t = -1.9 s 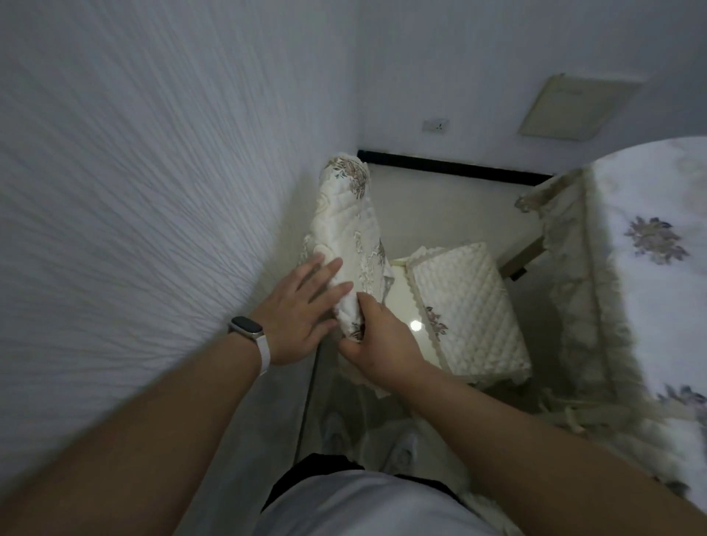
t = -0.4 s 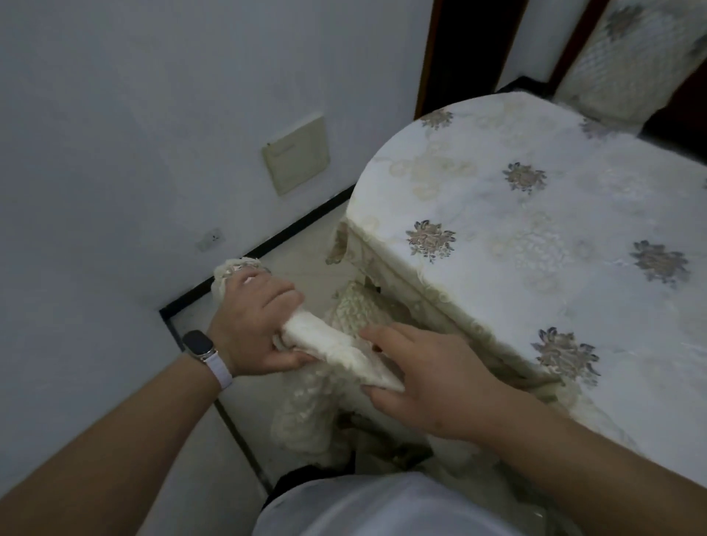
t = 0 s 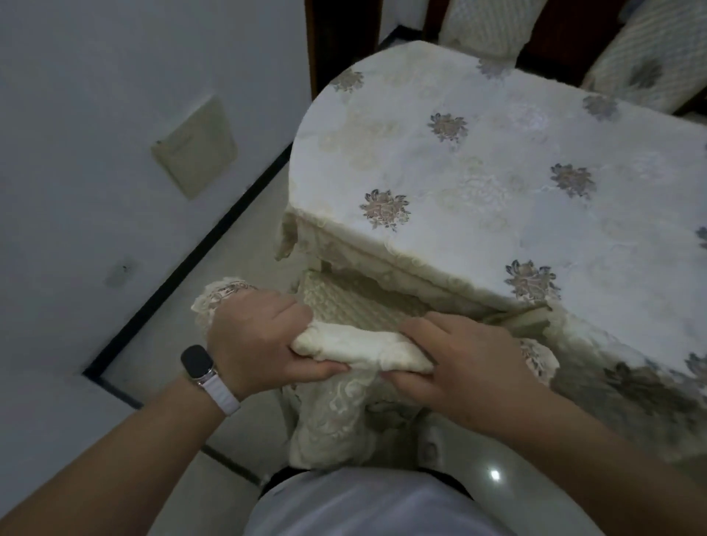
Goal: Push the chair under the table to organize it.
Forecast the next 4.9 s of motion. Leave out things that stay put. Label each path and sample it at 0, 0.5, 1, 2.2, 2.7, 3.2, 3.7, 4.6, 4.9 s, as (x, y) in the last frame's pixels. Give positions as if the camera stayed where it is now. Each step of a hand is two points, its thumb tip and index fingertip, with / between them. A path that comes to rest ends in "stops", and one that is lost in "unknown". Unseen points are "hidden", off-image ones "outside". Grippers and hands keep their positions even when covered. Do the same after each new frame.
dining chair with cream quilted cover: (353, 362) (382, 348) (425, 333) (397, 311) (404, 296) (376, 288) (366, 328) (364, 300) (374, 287)
left hand: (347, 356)/(296, 329) (366, 335)/(311, 318) (430, 307)/(378, 282) (388, 270)/(363, 255) (399, 249)/(377, 229) (358, 235)/(351, 221) (341, 286)/(327, 270) (346, 260)/(333, 241) (358, 247)/(344, 235)
right hand: (385, 372)/(403, 343) (427, 339)/(457, 327) (491, 331)/(518, 324) (460, 299)/(472, 276) (472, 286)/(479, 278) (406, 287)/(436, 276) (400, 330)/(429, 319) (387, 290)/(426, 290) (401, 282)/(438, 284)

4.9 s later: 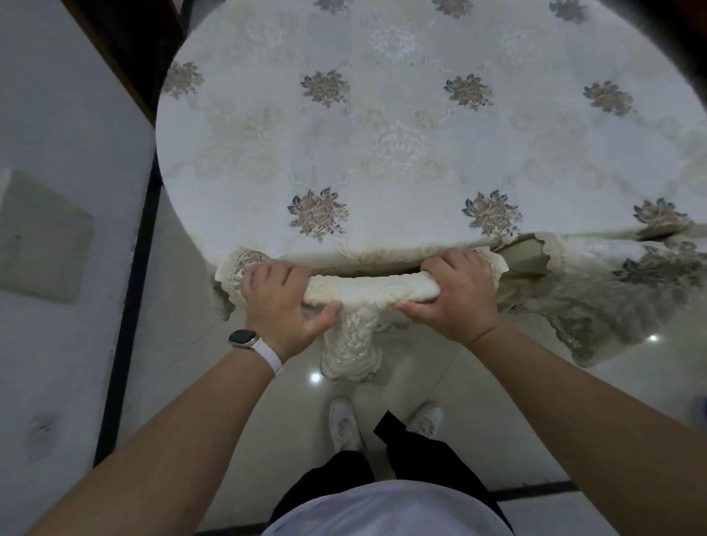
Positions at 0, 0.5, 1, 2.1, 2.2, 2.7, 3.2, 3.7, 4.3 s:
dining chair with cream quilted cover: (635, 282) (635, 282) (635, 282) (635, 282) (635, 282) (655, 273) (682, 266) (684, 268) (682, 260)
left hand: (335, 290)/(305, 278) (340, 288)/(312, 276) (410, 298)/(403, 274) outside/(683, 242) outside/(678, 245) (692, 267)/(645, 243) (696, 258)/(630, 243) (686, 263)/(619, 247) (658, 263)/(594, 247)
right hand: (397, 298)/(429, 275) (402, 288)/(427, 264) (453, 292)/(459, 264) outside outside outside outside outside (698, 252)/(695, 237)

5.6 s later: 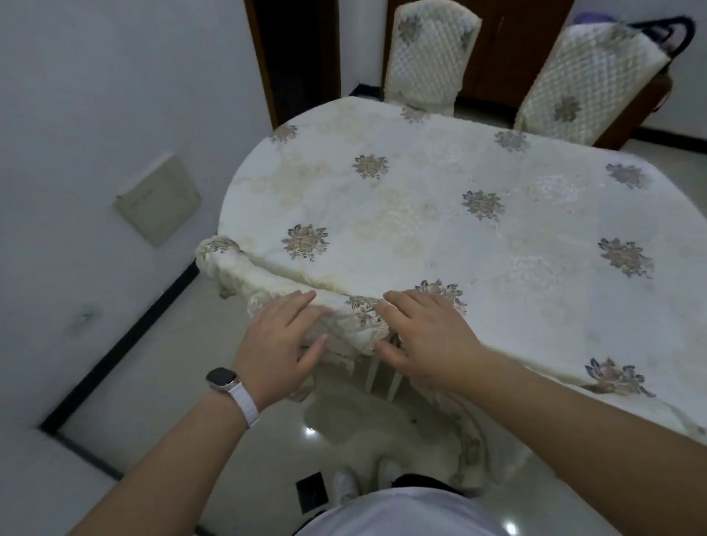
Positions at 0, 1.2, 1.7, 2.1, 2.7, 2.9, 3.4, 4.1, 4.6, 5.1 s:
left hand: (322, 336)/(321, 312) (40, 289)/(40, 275) (8, 232)/(9, 220) outside (52, 90)/(61, 87) (90, 59)/(100, 57) (182, 54)/(190, 54) (255, 24)/(261, 27) outside outside
right hand: (380, 340)/(384, 312) (101, 275)/(116, 255) (68, 233)/(85, 220) (25, 173)/(38, 167) (72, 89)/(90, 86) (105, 66)/(124, 62) (200, 58)/(215, 61) (271, 26)/(282, 29) outside outside

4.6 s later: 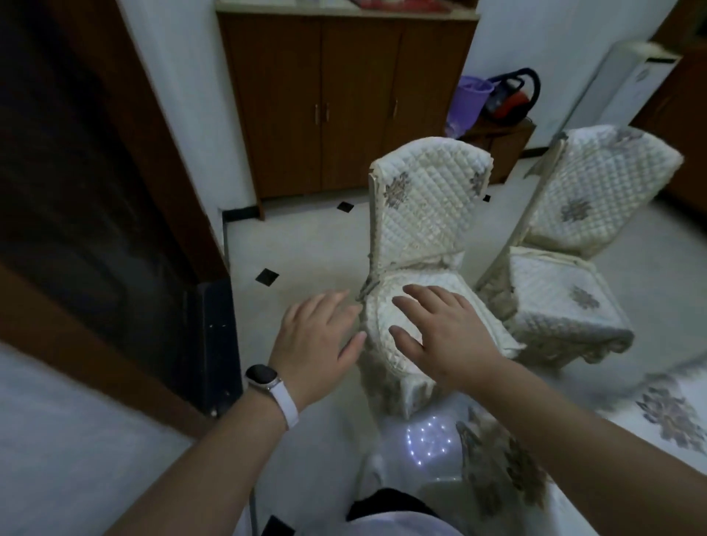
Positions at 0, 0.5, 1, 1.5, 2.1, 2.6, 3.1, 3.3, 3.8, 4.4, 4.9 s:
left hand: (357, 333)/(352, 312) (325, 208)/(320, 201) (334, 156)/(332, 151) (306, 113)/(308, 112) (349, 88)/(352, 90) (407, 79)/(413, 82) (444, 84)/(453, 90) (439, 93)/(447, 102) (422, 105)/(430, 118) (429, 128)/(446, 138) (438, 137)/(446, 152)
right hand: (395, 329)/(400, 305) (368, 199)/(370, 192) (371, 156)/(375, 154) (340, 105)/(350, 108) (375, 99)/(384, 104) (425, 94)/(433, 103) (437, 100)/(445, 111) (423, 103)/(428, 114) (398, 114)/(398, 130) (398, 138)/(401, 151) (415, 150)/(410, 164)

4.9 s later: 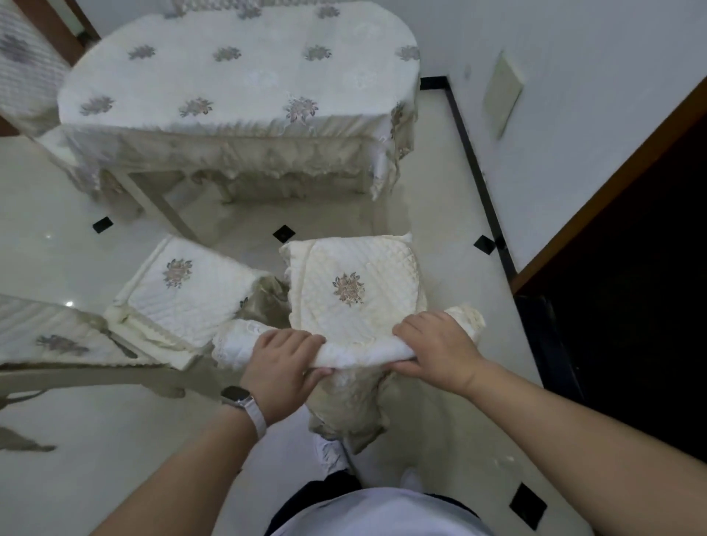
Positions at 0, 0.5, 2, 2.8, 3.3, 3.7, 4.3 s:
dining chair with cream quilted cover: (356, 359) (343, 285) (324, 187) (295, 155) (292, 151) (309, 143) (305, 143)
left hand: (331, 361)/(320, 342) (313, 269)/(307, 258) (288, 150)/(270, 152) (251, 116)/(241, 116) (249, 111)/(239, 114) (270, 107)/(257, 111) (268, 107)/(254, 111)
right hand: (385, 360)/(402, 338) (368, 271)/(382, 258) (346, 129)/(365, 138) (311, 105)/(332, 108) (307, 97)/(332, 104) (327, 87)/(348, 94) (325, 95)/(345, 96)

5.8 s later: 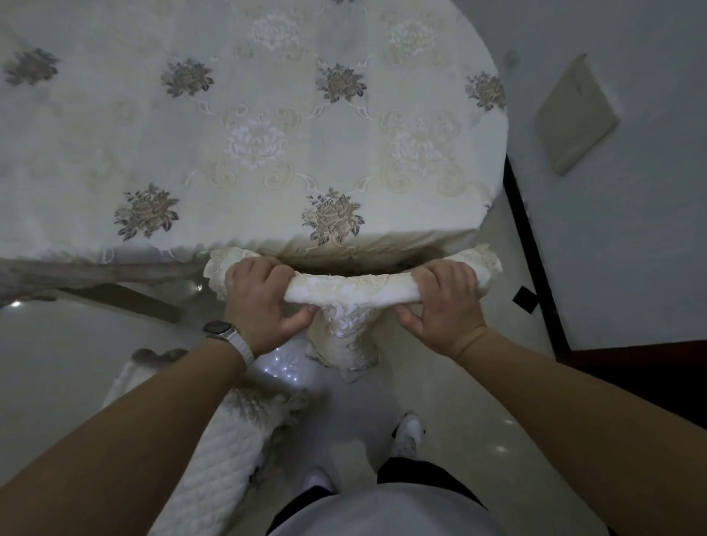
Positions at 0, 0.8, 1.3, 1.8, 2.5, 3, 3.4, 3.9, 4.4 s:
dining chair with cream quilted cover: (351, 304) (351, 281) (359, 253) (359, 253) (359, 253) (359, 253) (359, 253) hidden hidden
left hand: (312, 300)/(287, 279) (320, 290)/(293, 271) (329, 397)/(319, 336) outside/(217, 507) outside unknown
right hand: (397, 297)/(420, 273) (405, 291)/(425, 265) (397, 367)/(411, 314) outside/(332, 479) outside unknown

